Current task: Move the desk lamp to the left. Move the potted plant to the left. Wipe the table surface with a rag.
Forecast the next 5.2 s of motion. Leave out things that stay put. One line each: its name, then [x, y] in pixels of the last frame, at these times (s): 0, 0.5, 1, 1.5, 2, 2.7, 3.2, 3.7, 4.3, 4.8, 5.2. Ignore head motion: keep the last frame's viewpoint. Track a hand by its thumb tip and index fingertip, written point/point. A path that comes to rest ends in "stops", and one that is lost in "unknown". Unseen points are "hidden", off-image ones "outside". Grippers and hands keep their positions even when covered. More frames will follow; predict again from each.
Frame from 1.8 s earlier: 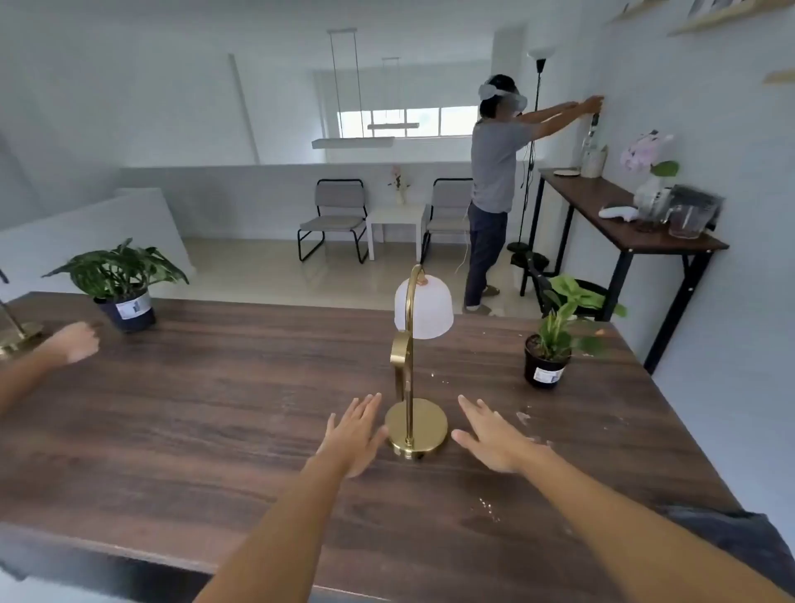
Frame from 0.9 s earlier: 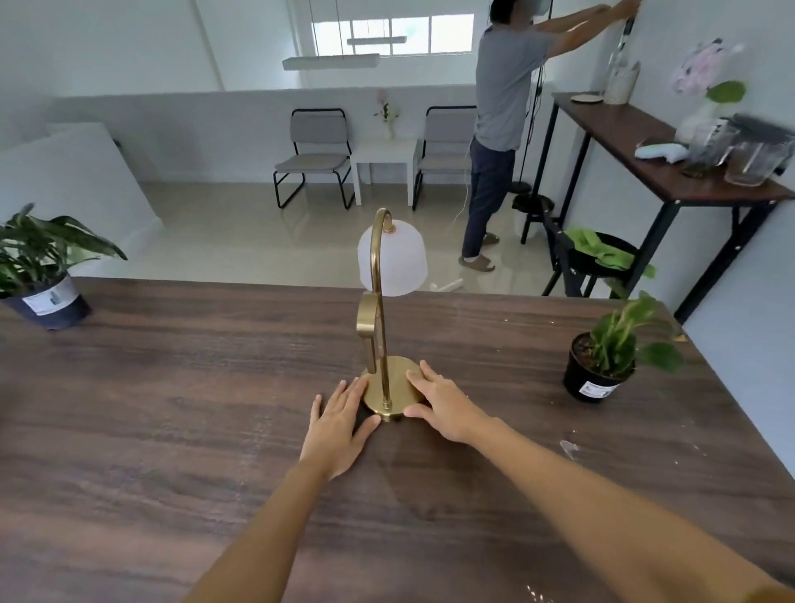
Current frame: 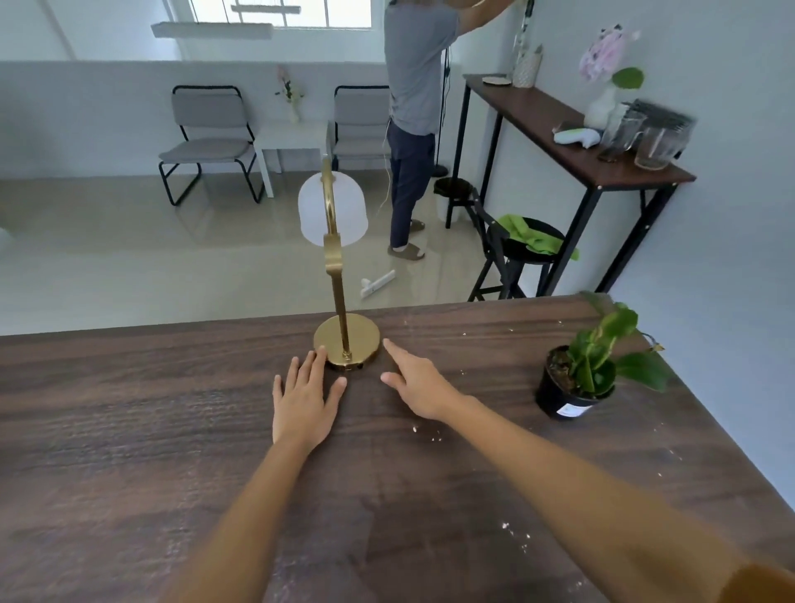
small green plant in black pot: [584, 368] [584, 368] [549, 351] [422, 291] [409, 301] stops
dark gray rag: outside outside outside hidden hidden outside outside outside [626, 602] outside outside
left hand: [340, 375]/[319, 348] [522, 368]/[524, 359] [521, 356]/[526, 342] [406, 311]/[395, 297] [402, 329]/[381, 309] outside outside outside outside outside/[530, 557] [610, 546]/[571, 488]
right hand: [384, 375]/[388, 341] [589, 418]/[592, 406] [560, 375]/[562, 358] [439, 309]/[429, 299] [442, 329]/[448, 314] outside outside [511, 595]/[525, 528] [573, 588]/[593, 525] outside outside

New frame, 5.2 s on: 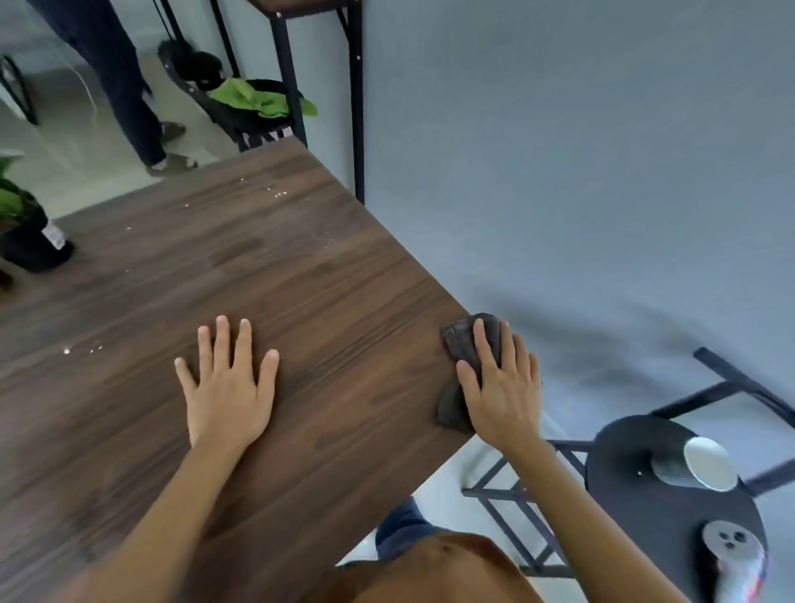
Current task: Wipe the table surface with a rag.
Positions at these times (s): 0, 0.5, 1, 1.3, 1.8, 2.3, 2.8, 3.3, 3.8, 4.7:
dark gray rag: [472, 370] [489, 366] [352, 229] [365, 293] [282, 155] [345, 221] [155, 213] [273, 182] [154, 224] [246, 315]
left hand: [271, 355]/[243, 326] [277, 355]/[247, 323] [248, 325]/[213, 299] [243, 322]/[210, 296] [247, 324]/[216, 299] [246, 324]/[220, 309] [255, 336]/[222, 310] [254, 330]/[221, 308] [248, 330]/[220, 310] [21, 452]/outside
right hand: [466, 360]/[482, 326] [486, 350]/[500, 315] [317, 216]/[324, 195] [338, 307]/[322, 277] [254, 151]/[258, 133] [318, 226]/[316, 195] [121, 216]/[115, 194] [241, 181]/[247, 157] [125, 233]/[102, 216] [223, 335]/[195, 309]

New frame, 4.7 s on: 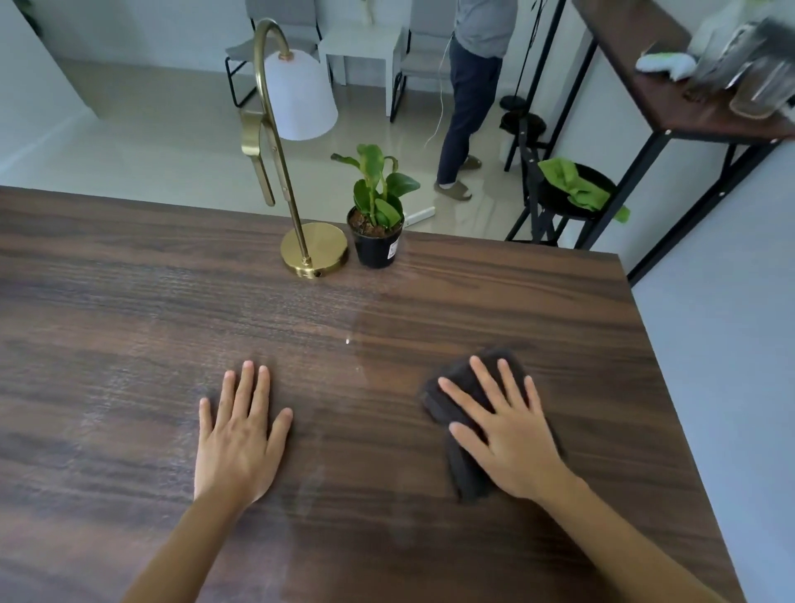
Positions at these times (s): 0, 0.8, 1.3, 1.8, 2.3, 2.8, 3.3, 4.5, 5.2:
small green plant in black pot: [375, 211] [375, 211] [375, 211] [375, 211] [375, 211] [375, 211] [375, 211] [386, 194] [382, 210]
dark gray rag: [487, 423] [452, 305] [436, 261] [443, 286] [421, 298] [429, 262] [506, 319] [447, 425] [436, 469]
left hand: [284, 409]/[258, 367] [283, 410]/[260, 370] [283, 409]/[261, 369] [284, 409]/[262, 371] [283, 408]/[260, 365] [281, 410]/[260, 368] [291, 395]/[254, 357] [409, 215]/[375, 184] [212, 387]/[197, 369]
right hand: [457, 425]/[448, 382] [424, 294]/[432, 268] [411, 256]/[409, 236] [417, 277]/[424, 251] [394, 290]/[398, 263] [399, 255]/[406, 238] [475, 303]/[500, 279] [421, 456]/[401, 412] [396, 497]/[377, 445]

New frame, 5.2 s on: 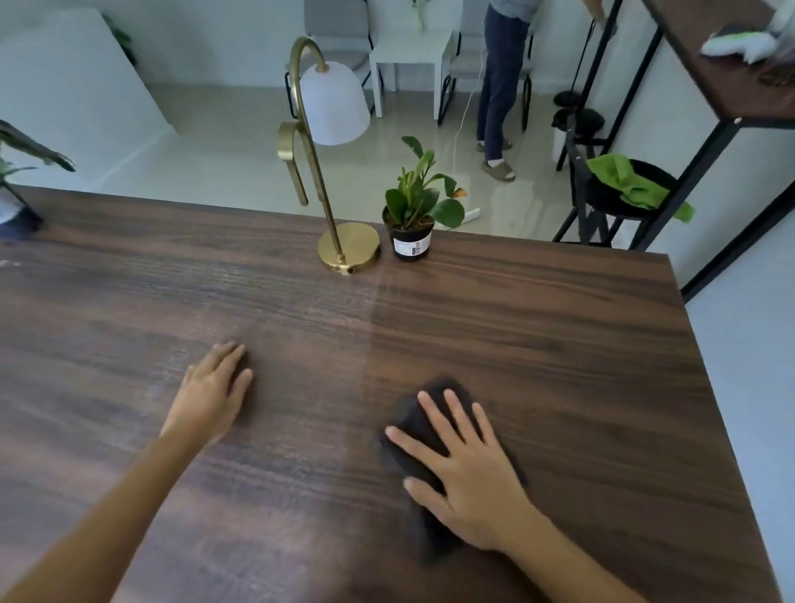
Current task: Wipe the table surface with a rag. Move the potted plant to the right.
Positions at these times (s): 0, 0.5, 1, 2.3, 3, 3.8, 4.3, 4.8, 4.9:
dark gray rag: [450, 463] [372, 320] [523, 382] outside outside outside outside hidden hidden
left hand: [250, 370]/[239, 354] [205, 400]/[202, 363] [206, 400]/[201, 366] [144, 462]/[157, 426] [146, 462]/[158, 426] [336, 484]/[329, 427] [362, 414]/[346, 364] [373, 229]/[370, 221] [376, 217]/[378, 210]
right hand: [409, 485]/[393, 434] [347, 305]/[372, 280] [507, 356]/[548, 340] outside/[446, 553] outside/[482, 574] outside [604, 503]/[633, 428] [429, 260]/[438, 255] [420, 246]/[427, 242]

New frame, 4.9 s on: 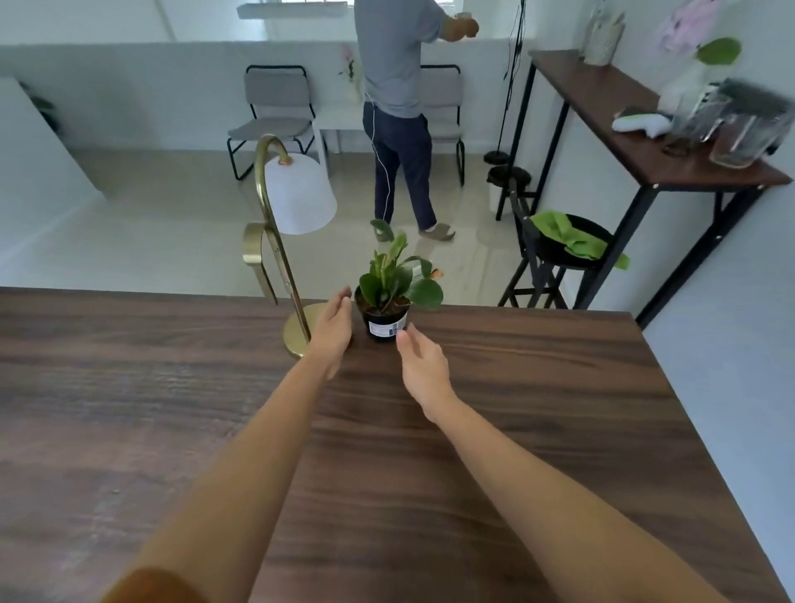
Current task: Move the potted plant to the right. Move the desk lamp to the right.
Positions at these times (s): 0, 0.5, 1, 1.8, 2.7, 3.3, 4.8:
brass desk lamp with white shade: [281, 251] [281, 251] [281, 251] [288, 254] [364, 260] [440, 275] [575, 259]
small green plant in black pot: [385, 292] [465, 283] [626, 301] [635, 305] stops
left hand: [349, 301]/[349, 291] [438, 289]/[448, 278] [596, 306]/[595, 295] [343, 351]/[298, 338] [375, 372]/[365, 324] [460, 391]/[421, 338] [522, 357]/[540, 328]
right hand: [402, 331]/[406, 322] [483, 301]/[477, 299] [648, 325]/[631, 319] [401, 321]/[396, 323] [394, 358]/[412, 318] [461, 368]/[487, 359] [550, 362]/[580, 345]

